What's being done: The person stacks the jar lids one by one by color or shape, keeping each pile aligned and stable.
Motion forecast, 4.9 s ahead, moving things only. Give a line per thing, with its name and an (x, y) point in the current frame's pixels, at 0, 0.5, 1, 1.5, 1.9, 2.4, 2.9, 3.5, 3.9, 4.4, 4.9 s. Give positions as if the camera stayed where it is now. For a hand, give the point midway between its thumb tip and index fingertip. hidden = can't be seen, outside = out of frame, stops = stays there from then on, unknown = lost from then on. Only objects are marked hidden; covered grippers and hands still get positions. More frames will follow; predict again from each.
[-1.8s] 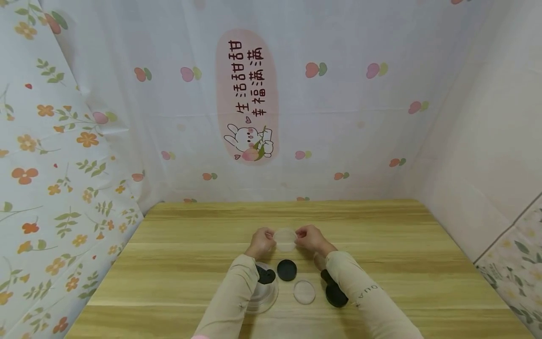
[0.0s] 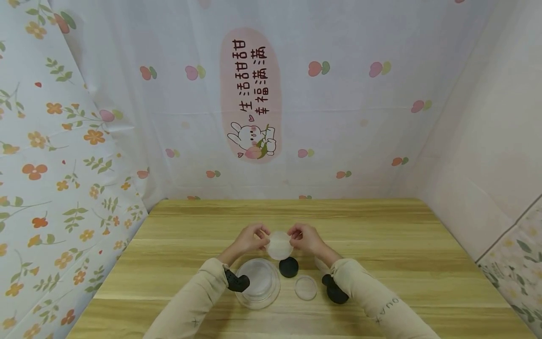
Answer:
clear plastic lid: (279, 246) (271, 255) (261, 266) (254, 271) stops
left hand: (272, 240) (265, 247) (255, 257) (249, 262) (249, 265) (250, 264) (252, 258) (275, 246) (295, 243) (314, 244) (323, 253)
right hand: (292, 239) (283, 248) (272, 256) (266, 261) (266, 265) (267, 264) (271, 256) (299, 250) (318, 244) (339, 245) (345, 258)

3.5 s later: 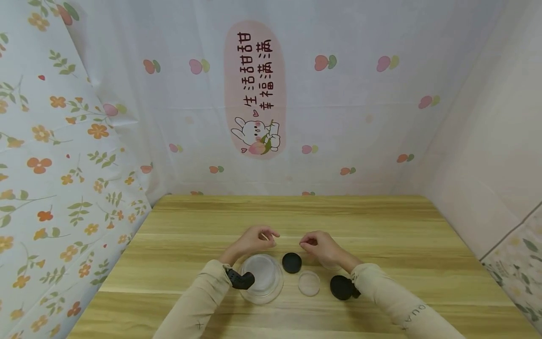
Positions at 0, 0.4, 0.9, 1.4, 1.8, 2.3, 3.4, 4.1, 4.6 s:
clear plastic lid: (332, 254) (332, 254) (332, 254) (332, 254) (332, 254) (333, 254) (333, 252) (325, 246) (310, 240)
left hand: (279, 242) (299, 240) (318, 241) (327, 250) (326, 251) (326, 253) (326, 250) (320, 239) (306, 232)
right hand: (303, 247) (322, 241) (343, 242) (349, 255) (348, 258) (349, 258) (347, 254) (340, 241) (325, 235)

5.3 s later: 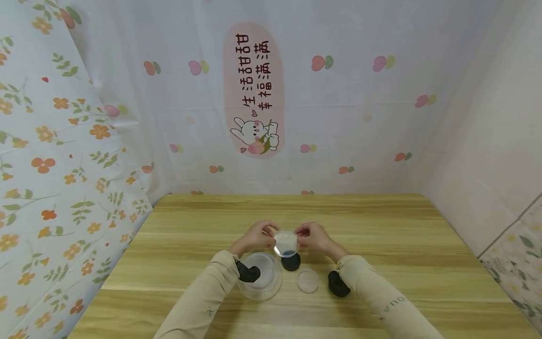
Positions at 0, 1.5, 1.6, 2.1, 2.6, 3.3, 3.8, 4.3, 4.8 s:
clear plastic lid: (286, 244) (258, 264) stops
left hand: (280, 238) (254, 256) (254, 257) (254, 258) (253, 252) (278, 243) (300, 253) (308, 265) (311, 268)
right hand: (300, 239) (271, 256) (271, 257) (270, 258) (275, 251) (304, 249) (312, 258) (315, 269) (316, 270)

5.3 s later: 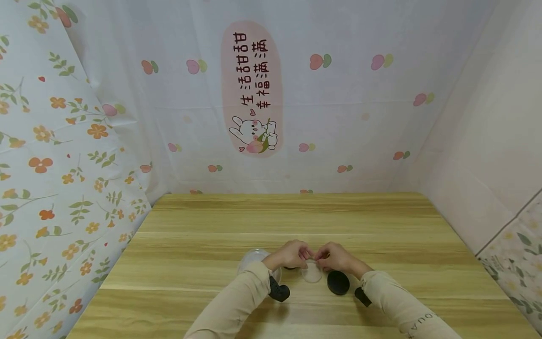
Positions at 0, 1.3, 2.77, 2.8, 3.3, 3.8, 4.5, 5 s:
small translucent lid: (311, 271) (317, 255) (302, 239) (301, 239) (285, 239) (266, 247) (258, 258) (259, 261)
left hand: (313, 263) (313, 251) (298, 234) (297, 234) (281, 234) (263, 242) (255, 251) (256, 253)
right hand: (319, 264) (326, 250) (312, 233) (311, 233) (295, 234) (277, 243) (269, 253) (268, 255)

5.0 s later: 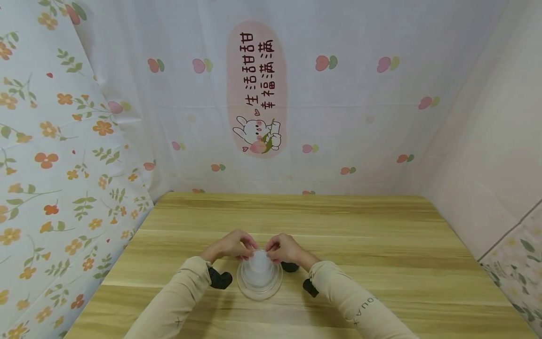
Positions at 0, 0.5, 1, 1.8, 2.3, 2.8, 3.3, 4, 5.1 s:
small black lid: (290, 266) (290, 266) (290, 266) (290, 266) (291, 261) (293, 260) (306, 259) (320, 258) (329, 258)
left hand: (257, 254) (260, 249) (271, 243) (291, 248) (288, 252) (289, 255) (301, 255) (315, 256) (325, 256)
right hand: (270, 256) (278, 245) (293, 244) (304, 254) (301, 258) (303, 257) (315, 254) (329, 255) (337, 252)

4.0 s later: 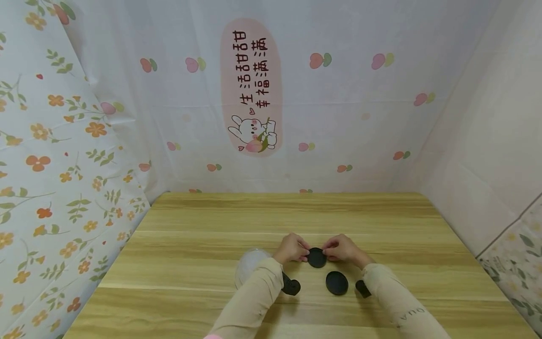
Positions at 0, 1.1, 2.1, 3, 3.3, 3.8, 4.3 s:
small black lid: (317, 257) (326, 256) (335, 273) (336, 280) stops
left hand: (312, 254) (322, 254) (331, 269) (334, 275) stops
right hand: (326, 253) (334, 250) (343, 268) (343, 274) stops

